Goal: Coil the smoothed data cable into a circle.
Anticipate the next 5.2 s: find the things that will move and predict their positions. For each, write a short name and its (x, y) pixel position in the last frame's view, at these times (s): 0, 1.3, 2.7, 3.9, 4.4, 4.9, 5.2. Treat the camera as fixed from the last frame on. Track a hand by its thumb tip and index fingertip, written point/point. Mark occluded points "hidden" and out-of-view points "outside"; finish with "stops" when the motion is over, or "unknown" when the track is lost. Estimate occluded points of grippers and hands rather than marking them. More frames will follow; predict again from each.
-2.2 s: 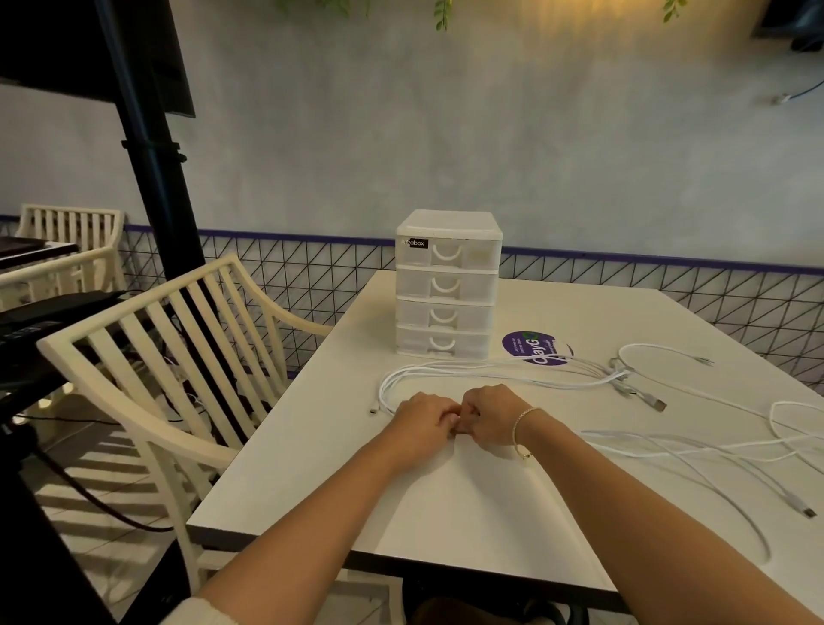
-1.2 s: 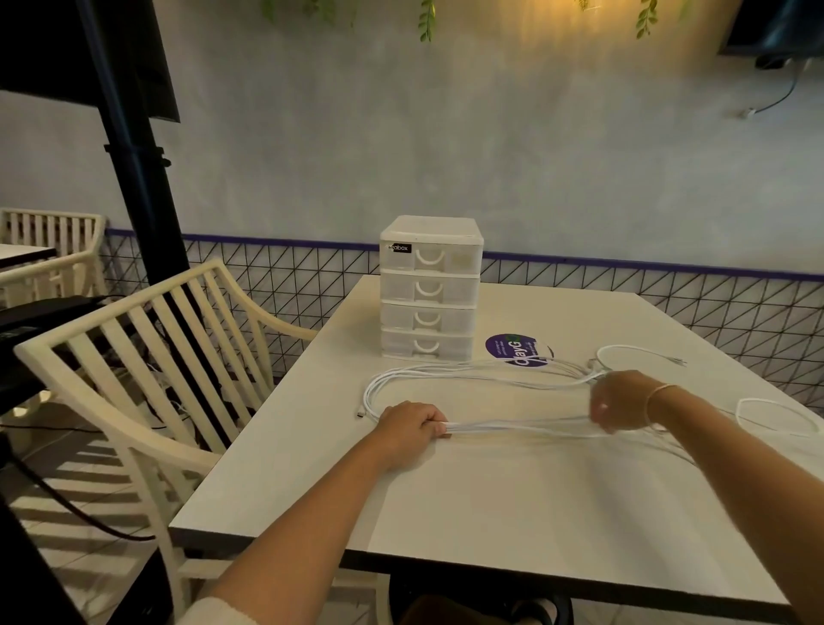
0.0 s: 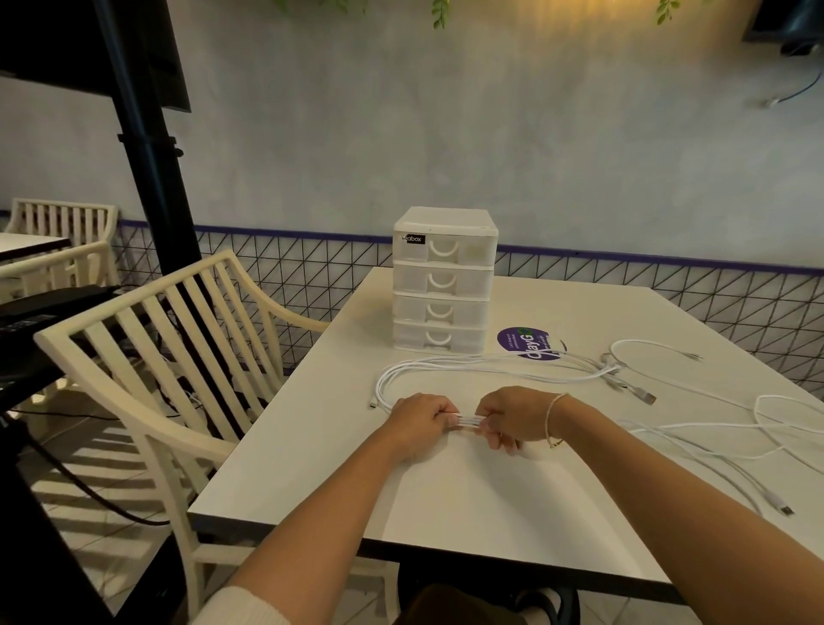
bunch of white data cables: (467, 420) (467, 424) (482, 423) (484, 425) (483, 422) (484, 405) (507, 411)
left hand: (453, 412)/(456, 419) (455, 416)/(458, 428) (470, 416)/(472, 428) (469, 420)/(472, 436) (466, 412)/(469, 430) (481, 391)/(477, 414) (482, 396)/(477, 418)
right hand: (484, 421)/(484, 437) (480, 415)/(479, 420) (482, 403)/(480, 408) (497, 416)/(494, 421) (498, 403)/(497, 413) (487, 396)/(489, 403) (547, 418)/(541, 417)

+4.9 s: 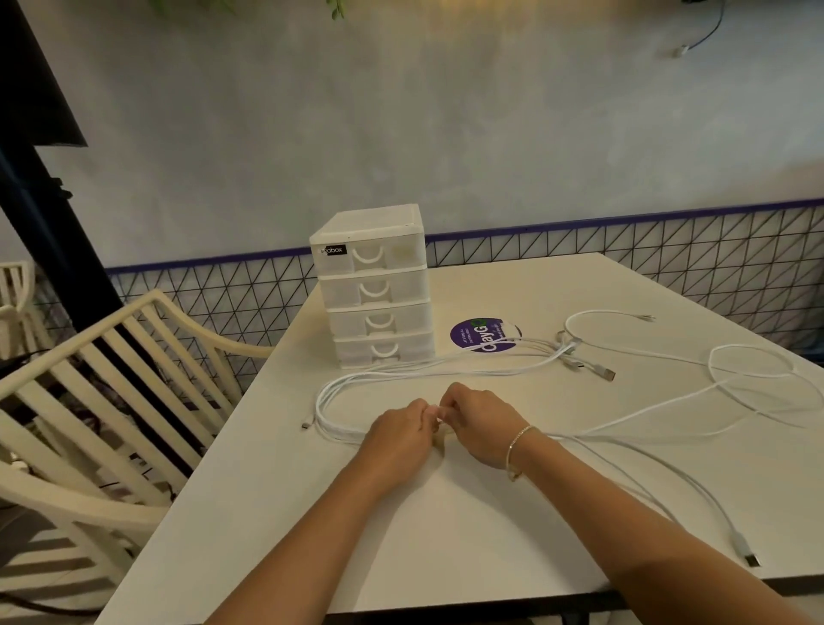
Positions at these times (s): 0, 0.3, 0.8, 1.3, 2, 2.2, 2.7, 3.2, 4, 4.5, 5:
bunch of white data cables: (436, 417) (460, 420) (469, 410) (447, 422) (432, 421) (442, 419) (443, 420) (436, 424) (460, 406) (477, 403) (469, 404)
left hand: (430, 404)/(431, 429) (433, 409)/(430, 434) (427, 407)/(433, 425) (430, 408)/(430, 428) (417, 396)/(406, 430) (434, 416)/(411, 438) (435, 419)/(428, 437) (427, 422)/(419, 441) (447, 398)/(437, 414) (445, 403)/(431, 424) (443, 410)/(435, 431)
right hand: (438, 407)/(443, 413) (503, 419)/(495, 421) (677, 373)/(665, 379) (454, 410)/(461, 423) (435, 403)/(460, 423) (447, 389)/(459, 403) (452, 390)/(456, 394) (439, 411)/(441, 419) (474, 397)/(466, 408) (600, 388)/(591, 402) (513, 365)/(505, 372)

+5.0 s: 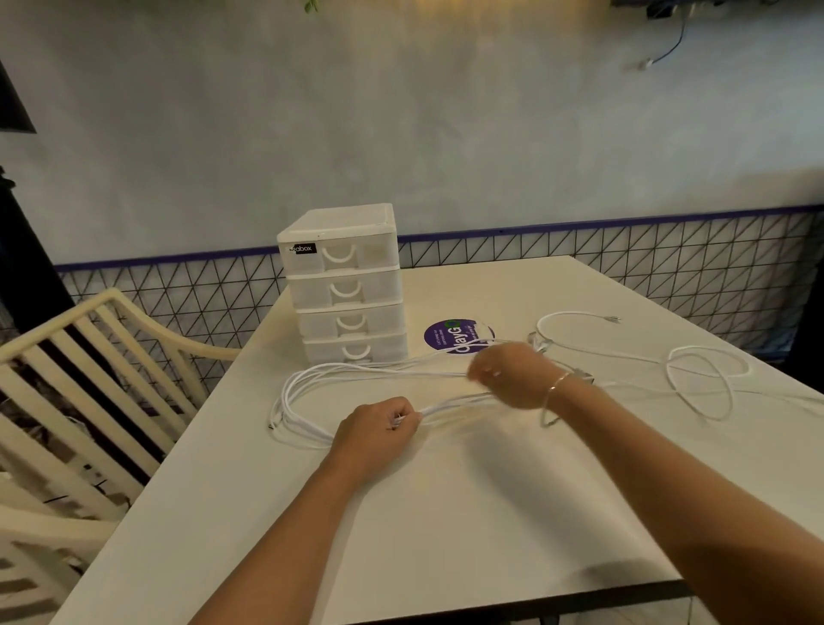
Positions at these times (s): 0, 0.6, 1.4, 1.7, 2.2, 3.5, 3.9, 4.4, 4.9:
bunch of white data cables: (440, 406) (424, 422) (420, 423) (427, 421) (415, 421) (457, 406) (462, 397) (440, 402) (450, 403)
left hand: (414, 413)/(406, 434) (416, 417)/(413, 435) (408, 413)/(404, 436) (410, 414)/(410, 437) (376, 426)/(393, 439) (431, 396)/(419, 423) (430, 394)/(422, 419) (432, 394)/(433, 410) (441, 401)/(440, 415)
right hand: (484, 367)/(477, 373) (434, 402)/(427, 408) (425, 406)/(424, 415) (440, 418)/(446, 426) (453, 410)/(453, 419) (490, 408)/(491, 406) (595, 376)/(592, 385) (447, 394)/(444, 397) (478, 389)/(458, 400)

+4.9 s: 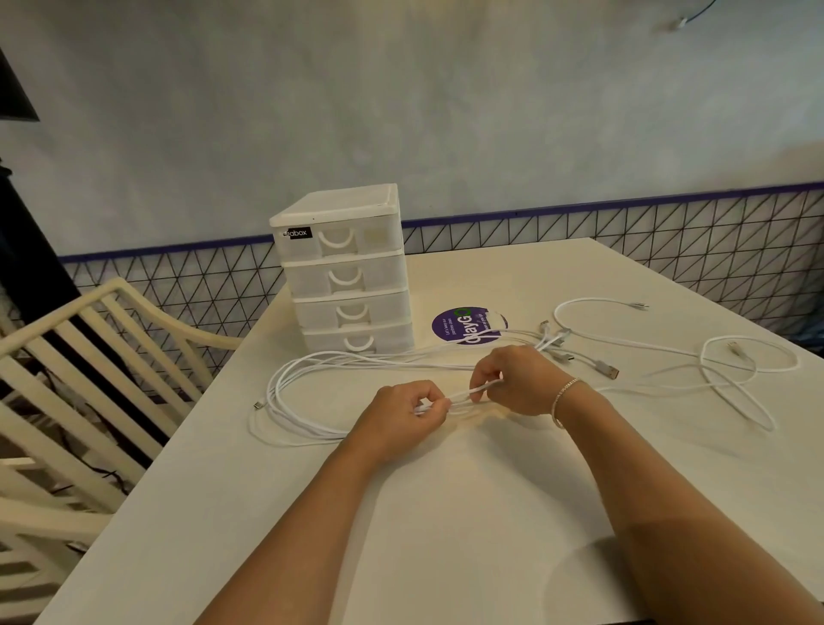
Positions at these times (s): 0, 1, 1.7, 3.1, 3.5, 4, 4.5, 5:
bunch of white data cables: (457, 399) (468, 391) (462, 386) (444, 387) (446, 384) (443, 381) (436, 387) (436, 396)
left hand: (447, 398)/(446, 414) (448, 398)/(443, 411) (429, 391)/(423, 400) (421, 392)/(420, 406) (419, 393)/(422, 405) (420, 392)/(422, 404) (422, 394)/(424, 404) (430, 385)/(426, 404)
right hand: (488, 384)/(466, 396) (575, 352)/(572, 350) (583, 355)/(577, 358) (638, 251)/(680, 277) (683, 254)/(681, 273) (643, 280)/(686, 263) (744, 336)/(774, 310) (422, 373)/(437, 410)

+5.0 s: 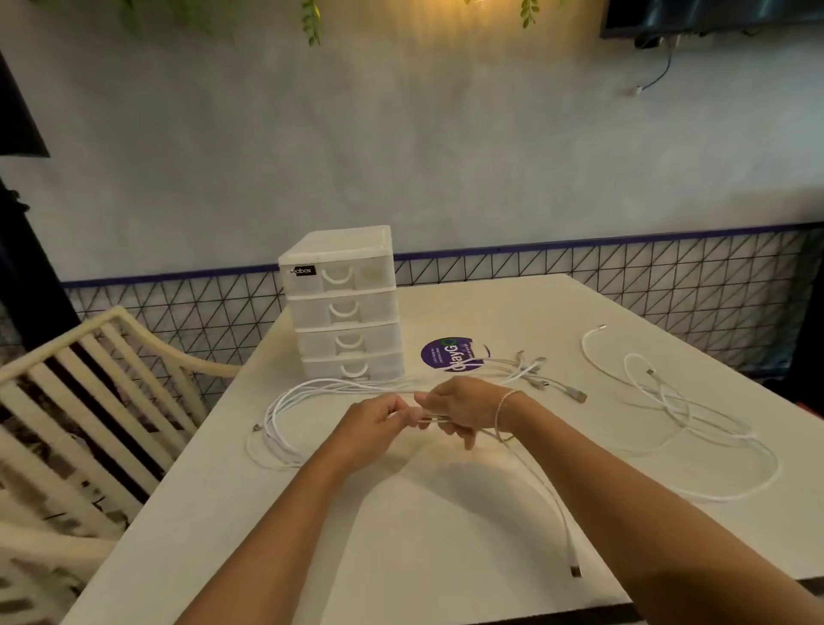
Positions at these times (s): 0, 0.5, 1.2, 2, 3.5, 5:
bunch of white data cables: (425, 417) (416, 424) (442, 436) (427, 437) (456, 434) (433, 433)
left hand: (419, 408)/(416, 424) (398, 409)/(397, 421) (405, 439)/(407, 454) (374, 441)/(391, 448) (432, 434)/(419, 460) (376, 435)/(380, 458)
right hand: (412, 396)/(426, 430) (430, 426)/(437, 444) (502, 421)/(491, 438) (491, 418)/(495, 437) (504, 419)/(492, 430) (510, 406)/(529, 430)

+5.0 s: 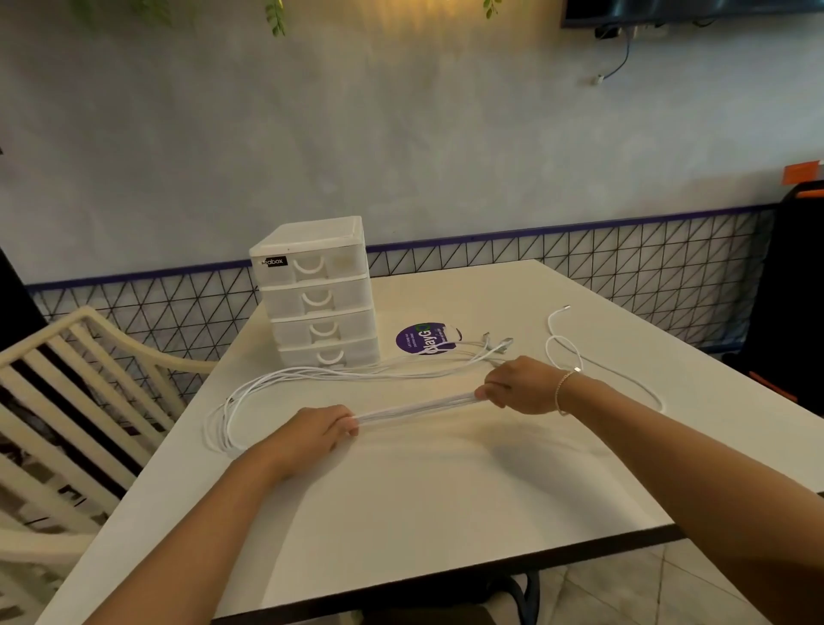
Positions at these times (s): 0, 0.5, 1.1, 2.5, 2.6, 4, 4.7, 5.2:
bunch of white data cables: (406, 410) (383, 411) (389, 414) (368, 422) (365, 422) (408, 415) (430, 377) (411, 378)
left hand: (352, 415)/(357, 436) (312, 408)/(321, 421) (311, 421)/(305, 446) (455, 373)/(446, 398) (457, 372)/(448, 397) (370, 414)/(407, 409) (418, 378)/(420, 400) (472, 393)/(463, 376)
right hand: (476, 381)/(493, 400) (475, 395)/(489, 422) (497, 368)/(511, 394) (475, 353)/(495, 373) (475, 355)/(488, 368) (480, 347)/(493, 362) (548, 312)/(568, 328) (515, 258)/(535, 252)

